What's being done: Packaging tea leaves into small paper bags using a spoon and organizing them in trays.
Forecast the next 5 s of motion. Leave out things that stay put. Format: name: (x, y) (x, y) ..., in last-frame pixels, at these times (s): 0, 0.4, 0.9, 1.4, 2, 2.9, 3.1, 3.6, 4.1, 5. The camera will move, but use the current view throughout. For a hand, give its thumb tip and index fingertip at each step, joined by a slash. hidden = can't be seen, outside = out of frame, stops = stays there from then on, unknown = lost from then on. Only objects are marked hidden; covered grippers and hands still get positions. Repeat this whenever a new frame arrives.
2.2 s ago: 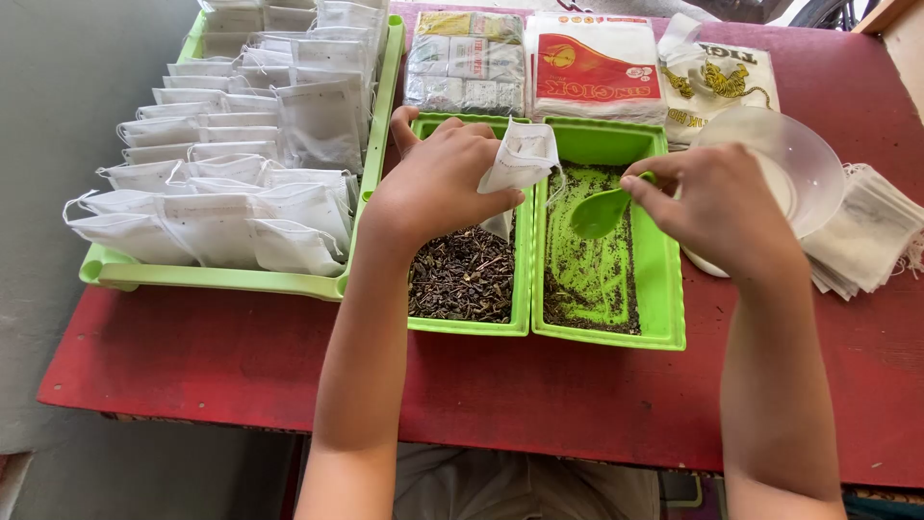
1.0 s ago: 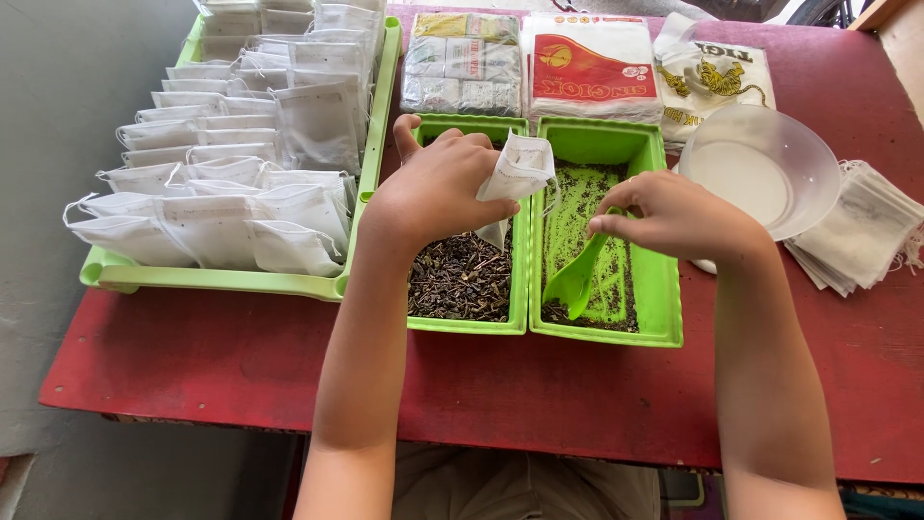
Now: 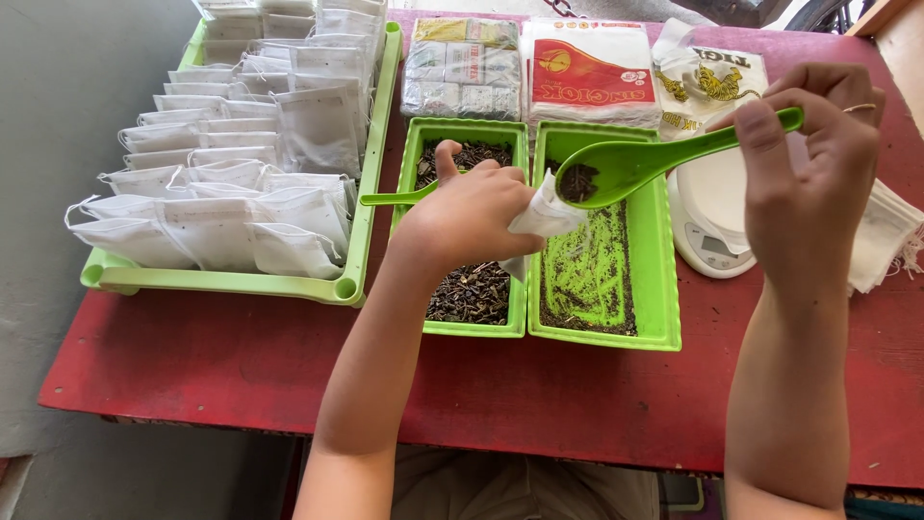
green plastic spoon: (661, 156) (649, 156) (683, 139) (593, 234) (573, 269) (579, 254) (572, 276) (573, 272) (591, 251) (671, 136)
white drawstring tea bag: (543, 220) (543, 200) (515, 168) (510, 170) (509, 171) (515, 172) (516, 173) (519, 175) (521, 174) (548, 213)
left hand: (542, 244)/(508, 235) (558, 218)/(525, 224) (518, 195)/(477, 198) (513, 200)/(476, 194) (514, 202)/(478, 191) (517, 201)/(489, 188) (516, 204)/(488, 192) (517, 207)/(487, 200) (519, 206)/(488, 193) (543, 238)/(508, 241)
right hand: (744, 95)/(726, 123) (710, 182)/(688, 156) (729, 120)/(727, 130) (587, 216)/(606, 210) (566, 231)/(586, 239) (577, 231)/(593, 236) (567, 258)/(582, 258) (577, 252)/(580, 249) (600, 201)/(602, 214) (773, 87)/(739, 113)

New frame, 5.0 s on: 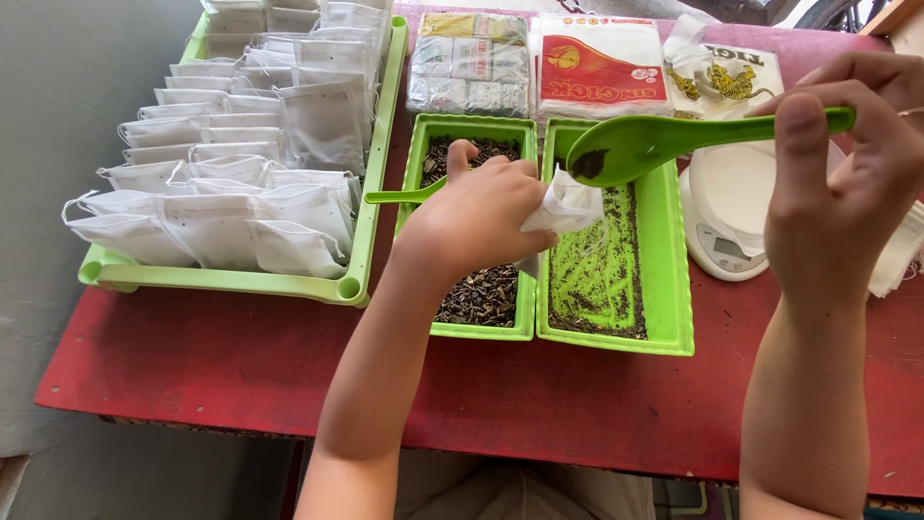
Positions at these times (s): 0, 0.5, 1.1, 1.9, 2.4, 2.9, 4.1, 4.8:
green plastic spoon: (687, 136) (682, 137) (646, 264) (587, 266) (605, 225) (577, 253) (616, 234) (696, 162)
white drawstring tea bag: (557, 214) (564, 194) (523, 187) (524, 189) (525, 187) (527, 189) (526, 195) (560, 224)
left hand: (552, 239)/(516, 242) (564, 228)/(527, 213) (495, 188)/(499, 211) (503, 203)/(497, 203) (492, 188)/(498, 213) (506, 207)/(497, 203) (508, 204)/(507, 217) (574, 241)/(534, 241)
right hand: (798, 85)/(758, 112) (773, 191)/(762, 154) (624, 213)/(644, 223) (593, 216)/(609, 234) (616, 177)/(634, 174) (578, 221)/(599, 224) (636, 180)/(636, 191) (810, 95)/(776, 122)

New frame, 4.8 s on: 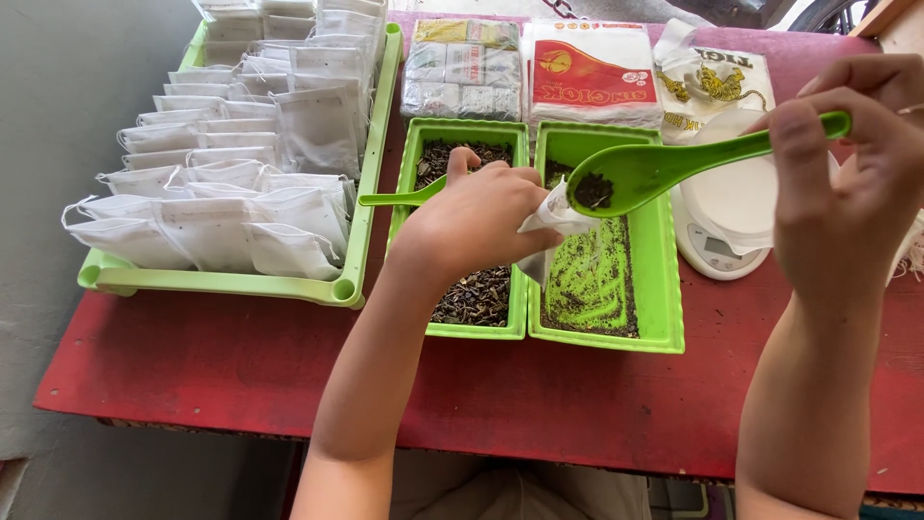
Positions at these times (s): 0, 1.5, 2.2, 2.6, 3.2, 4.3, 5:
green plastic spoon: (681, 162) (593, 256) (590, 261) (662, 187) (666, 140) (606, 240) (599, 263)
white drawstring tea bag: (552, 224) (545, 174) (546, 175) (537, 185) (559, 209) (528, 179) (532, 176)
left hand: (565, 241)/(526, 241) (563, 168)/(531, 205) (563, 172)/(518, 214) (549, 183)/(501, 217) (579, 197)/(531, 234) (538, 172)/(508, 193) (546, 166)/(527, 183)
right hand: (789, 95)/(758, 122) (589, 219)/(605, 219) (597, 207)/(602, 214) (713, 126)/(721, 145) (765, 131)/(739, 126) (633, 209)/(658, 226) (553, 220)/(548, 195)

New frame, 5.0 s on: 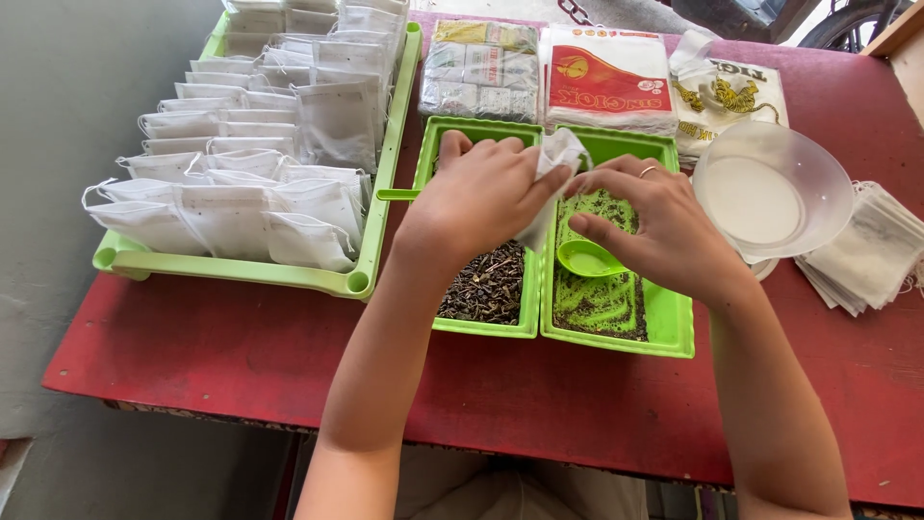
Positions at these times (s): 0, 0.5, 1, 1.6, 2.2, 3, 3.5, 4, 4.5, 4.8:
white drawstring tea bag: (553, 176) (610, 173) (637, 155) (633, 139) (638, 129) (641, 139) (655, 174) (636, 168) (612, 187) (617, 190)
left hand: (569, 166)/(546, 183) (627, 216)/(585, 179) (589, 223)/(562, 173) (595, 198)/(608, 178) (602, 214)/(583, 183) (600, 204)/(574, 198) (603, 214)/(589, 181) (622, 209)/(575, 187) (594, 169)/(589, 167) (634, 181)/(600, 165)
right hand: (572, 220)/(566, 196) (619, 178)/(630, 170) (686, 143)/(699, 146) (628, 187)/(664, 190) (625, 180)/(623, 151) (616, 204)/(616, 165) (616, 193)/(629, 147) (636, 172)/(643, 163) (632, 176)/(624, 149) (616, 176)/(642, 171)

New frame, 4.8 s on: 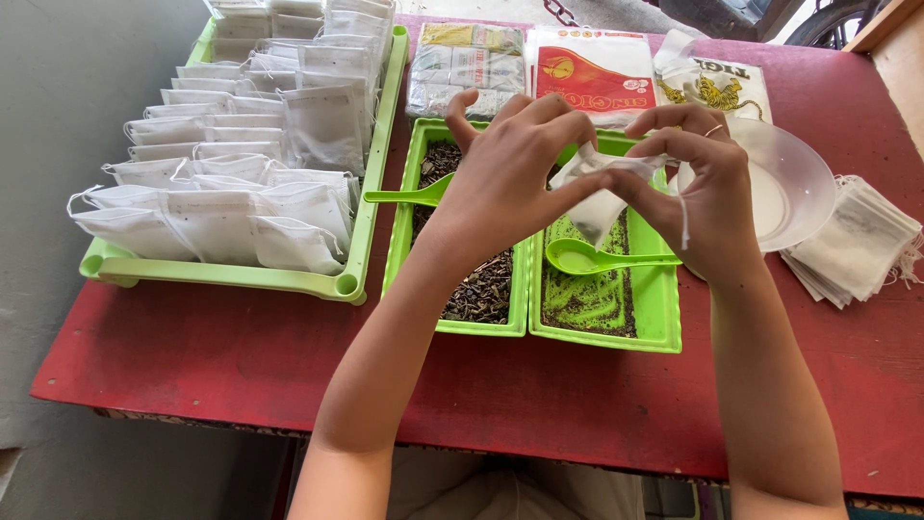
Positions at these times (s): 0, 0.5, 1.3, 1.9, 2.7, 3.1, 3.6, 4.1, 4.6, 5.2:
green plastic spoon: (608, 260) (608, 260) (608, 260) (608, 260) (608, 260) (608, 260) (619, 234) (541, 207) (506, 241) (515, 243)
white drawstring tea bag: (601, 188) (562, 178) (585, 197) (572, 192) (584, 190) (550, 170) (527, 163) (496, 154) stops
left hand: (617, 179)/(583, 163) (551, 157)/(548, 158) (587, 188)/(577, 172) (564, 175)/(557, 177) (562, 246)/(542, 222) (520, 221)/(500, 215) (499, 212)/(476, 207) (467, 193)/(451, 196) (462, 198)/(454, 191) (462, 201)/(456, 192)
right hand: (600, 174)/(625, 168) (609, 191)/(600, 140) (591, 198)/(615, 179) (590, 196)/(593, 165) (637, 171)/(642, 160) (626, 271)/(629, 250) (634, 224)/(641, 220) (552, 212)/(567, 198) (518, 248)/(536, 256) (528, 236)/(556, 252)

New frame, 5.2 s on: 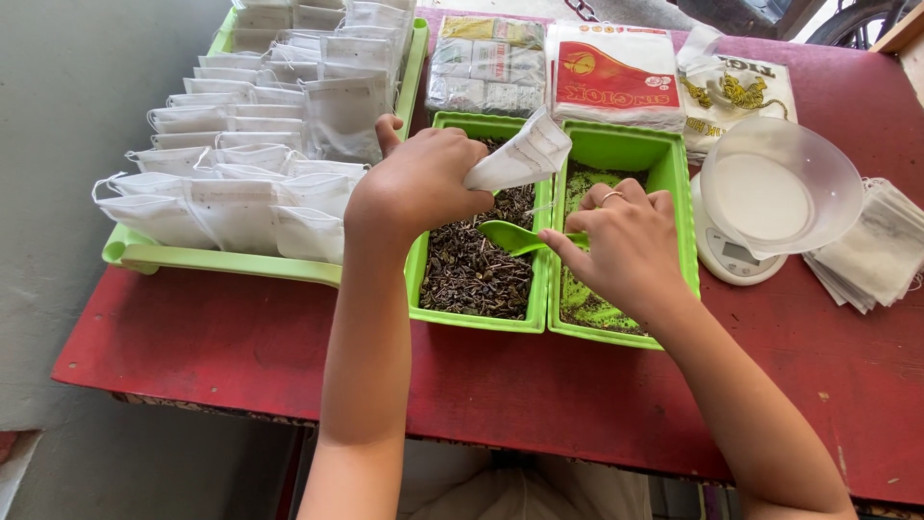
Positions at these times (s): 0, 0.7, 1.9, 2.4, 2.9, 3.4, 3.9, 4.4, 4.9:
green plastic spoon: (537, 240) (573, 202) (634, 156) (615, 149) (542, 232) (529, 241) stops
white drawstring tea bag: (520, 156) (502, 158) (547, 188) (517, 169) (471, 143) (524, 162) (583, 175) (609, 164) (633, 130)
left hand: (482, 196)/(476, 187) (446, 192)/(444, 196) (553, 235)/(510, 221) (524, 211)/(504, 190) (483, 188)/(435, 188) (530, 215)/(484, 197) (575, 255)/(542, 194) (587, 216)/(575, 210) (584, 208)/(559, 217)
right hand: (547, 234)/(575, 250) (616, 179)/(625, 197) (673, 152)/(699, 176) (642, 200)/(684, 191) (561, 213)/(580, 225) (556, 215)/(571, 194) (599, 180)/(609, 182) (638, 178)/(655, 123) (626, 180)/(635, 164)

